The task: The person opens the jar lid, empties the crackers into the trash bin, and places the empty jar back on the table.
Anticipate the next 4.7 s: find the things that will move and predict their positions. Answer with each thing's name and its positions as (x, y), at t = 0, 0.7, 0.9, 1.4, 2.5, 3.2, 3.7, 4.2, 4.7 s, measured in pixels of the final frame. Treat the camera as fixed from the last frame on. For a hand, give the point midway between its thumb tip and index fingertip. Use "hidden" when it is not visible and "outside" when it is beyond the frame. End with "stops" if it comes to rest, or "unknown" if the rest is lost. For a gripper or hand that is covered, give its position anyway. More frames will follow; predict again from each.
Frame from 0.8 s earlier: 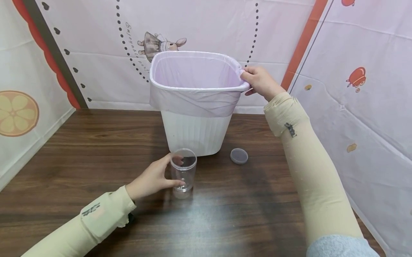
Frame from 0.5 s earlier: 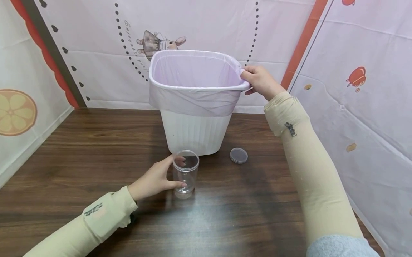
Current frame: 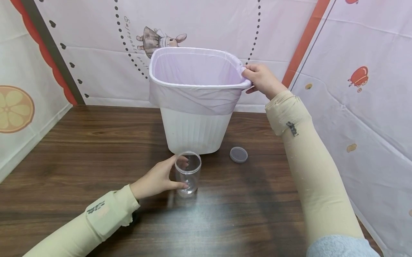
right hand: (238, 71) (238, 70) (238, 71) (238, 71) (240, 64) (244, 64) (247, 66) (249, 67) (250, 71)

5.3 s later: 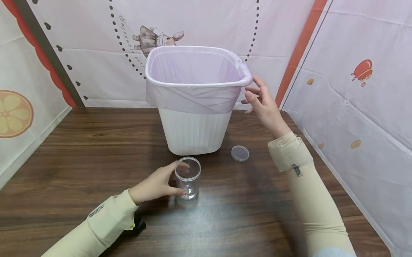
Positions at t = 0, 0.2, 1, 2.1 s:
right hand: (248, 83) (246, 91) (238, 110) unknown

